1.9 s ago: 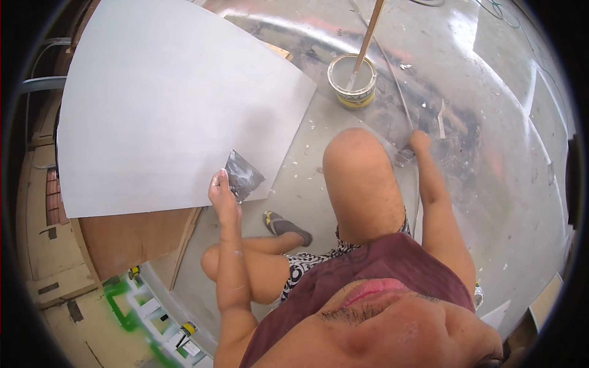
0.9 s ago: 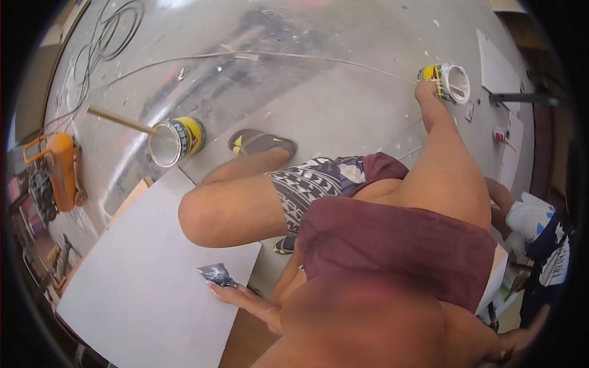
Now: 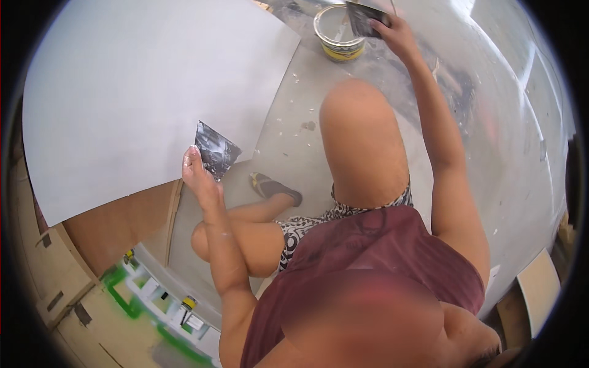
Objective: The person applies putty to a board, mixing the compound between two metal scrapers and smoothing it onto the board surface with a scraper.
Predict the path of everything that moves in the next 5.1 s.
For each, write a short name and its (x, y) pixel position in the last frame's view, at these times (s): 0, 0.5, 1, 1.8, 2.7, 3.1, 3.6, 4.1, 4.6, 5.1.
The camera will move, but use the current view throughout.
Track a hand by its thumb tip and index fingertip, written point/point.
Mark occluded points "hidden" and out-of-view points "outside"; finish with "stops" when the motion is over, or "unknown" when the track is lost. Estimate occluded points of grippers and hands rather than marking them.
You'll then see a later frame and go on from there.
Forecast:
wide metal scraper: (215, 150) (227, 152) (230, 157) (232, 164) (228, 131) (253, 69) (190, 124) (184, 154) (188, 169) (185, 178)
dark rectangular metal scraper: (365, 20) (352, 37) (352, 37) hidden outside outside (204, 93) (173, 131) (160, 169) (167, 169)
left hand: (190, 148)/(199, 145) (196, 149)/(205, 147) (203, 153)/(212, 152) (205, 160)/(213, 159) (217, 142)/(211, 132) (232, 86)/(236, 71) (175, 144)/(172, 121) (176, 166)/(170, 150) (180, 185)/(176, 170) (182, 194)/(177, 180)
right hand: (372, 27)/(376, 23) (355, 33)/(355, 34) (354, 37)/(355, 40) (341, 49)/(346, 50) (372, 2)/outside outside (232, 91)/(195, 95) (195, 145)/(181, 122) (179, 178)/(163, 161) (185, 177)/(170, 166)

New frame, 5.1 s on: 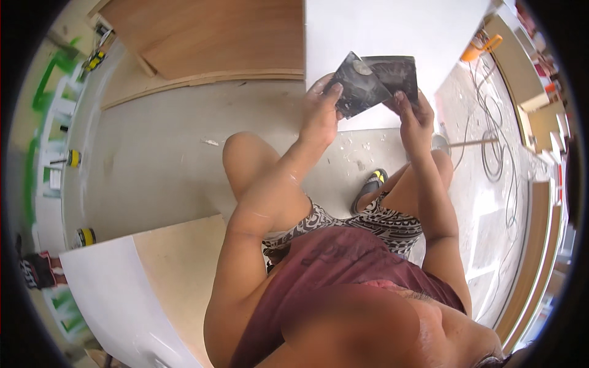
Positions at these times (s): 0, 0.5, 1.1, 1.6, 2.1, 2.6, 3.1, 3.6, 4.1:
wide metal scraper: (357, 86) (342, 90) (329, 94) (334, 81) (345, 87) (337, 82) (338, 88) (344, 90) (343, 89)
dark rectangular metal scraper: (393, 76) (371, 85) (392, 99) (381, 84) (367, 89) hidden hidden hidden hidden
left hand: (339, 85)/(338, 75) (332, 91)/(330, 81) (311, 93)/(309, 83) (319, 81)/(320, 75) (330, 89)/(329, 85) (310, 76)/(318, 73) (312, 81)/(321, 77) stops
right hand: (395, 94)/(392, 78) (376, 101)/(370, 87) (399, 98)/(398, 92) (388, 82)/(388, 76) (371, 85)/(375, 74) outside outside outside outside

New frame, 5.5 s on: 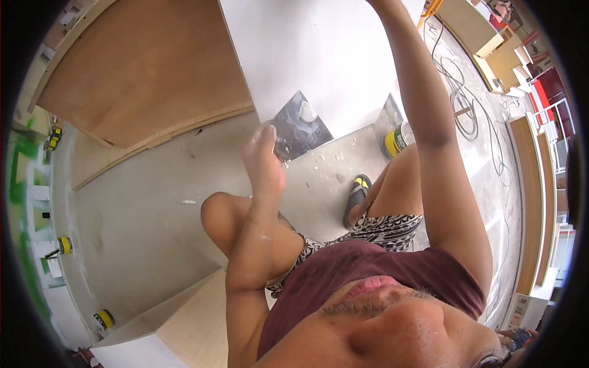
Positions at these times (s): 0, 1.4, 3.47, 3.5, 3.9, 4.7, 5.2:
wide metal scraper: (299, 126) (301, 126) (262, 120) (262, 121) (257, 122) (283, 128) (278, 131)
dark rectangular metal scraper: hidden (278, 23) (291, 102) (291, 105) (329, 89) (343, 66) hidden
left hand: (269, 128)/(276, 119) (271, 127)/(281, 118) (245, 124)/(249, 116) (244, 124)/(249, 115) (232, 126)/(232, 118) (264, 129)/(265, 119) (252, 132)/(257, 123)
right hand: outside (297, 19)/(273, 4) (292, 111)/(282, 93) (292, 113)/(282, 96) (331, 91)/(326, 79) (346, 63)/(346, 52) (328, 59)/(327, 41)

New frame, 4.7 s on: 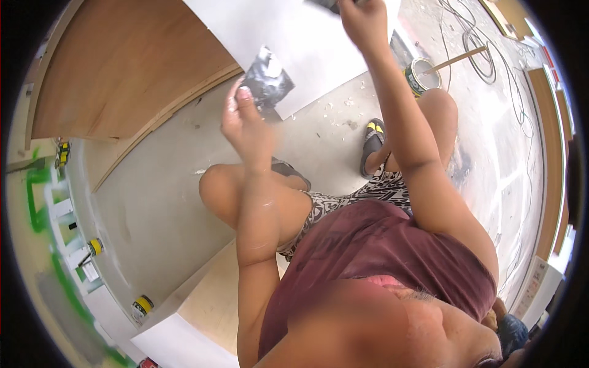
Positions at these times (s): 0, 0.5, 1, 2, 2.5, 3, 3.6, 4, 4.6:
wide metal scraper: (267, 82) (262, 86) (266, 86) (216, 98) (208, 101) (234, 89) (230, 86) (215, 99) (209, 107)
dark rectangular metal scraper: (327, 4) hidden hidden hidden (243, 82) (274, 93) (273, 67) (294, 23) (266, 42)
left hand: (244, 88)/(246, 77) (232, 93)/(239, 83) (233, 92)/(240, 82) (184, 111)/(190, 102) (179, 114)/(183, 106) (204, 100)/(211, 90) (214, 96)/(216, 80) (195, 111)/(197, 98) (182, 124)/(186, 108)
right hand: outside (311, 0)/outside outside (336, 21)/(337, 5) (251, 94)/(242, 76) (263, 83)/(253, 73) (270, 65)/(269, 59) (280, 19)/(271, 9) (268, 41)/(250, 25)

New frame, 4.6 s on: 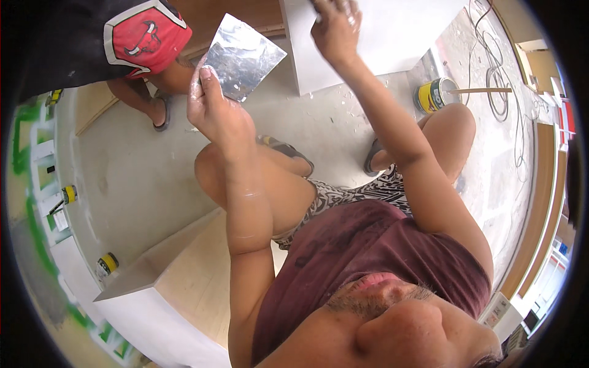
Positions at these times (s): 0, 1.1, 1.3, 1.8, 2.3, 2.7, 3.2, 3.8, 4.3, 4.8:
wide metal scraper: (241, 57) (242, 54) (240, 54) (239, 54) (238, 56) (246, 48) (262, 40) (260, 39) (272, 44) (284, 42)
dark rectangular metal scraper: (318, 11) hidden hidden hidden (297, 26) (286, 37) (344, 8) (314, 33) hidden hidden
left hand: (204, 68)/(213, 52) (201, 67)/(212, 50) (199, 68)/(210, 50) (197, 67)/(209, 50) (198, 69)/(207, 55) (216, 57)/(223, 45) (228, 51)/(232, 42) (237, 44)/(242, 29) (246, 46)/(251, 31) (249, 46)/(256, 33)
right hand: (319, 11)/outside outside outside outside (312, 32)/(292, 17) (292, 39)/(280, 24) (349, 6)/(343, 2) (315, 27)/(312, 22) unknown

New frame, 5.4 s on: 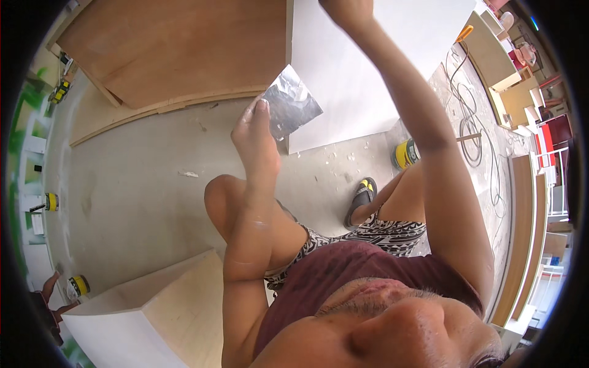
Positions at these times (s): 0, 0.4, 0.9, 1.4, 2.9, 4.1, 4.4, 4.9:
dark rectangular metal scraper: hidden (330, 4) hidden hidden (314, 60) hidden hidden hidden
right hand: outside (342, 12)/outside outside outside (312, 70)/(301, 55) outside outside outside

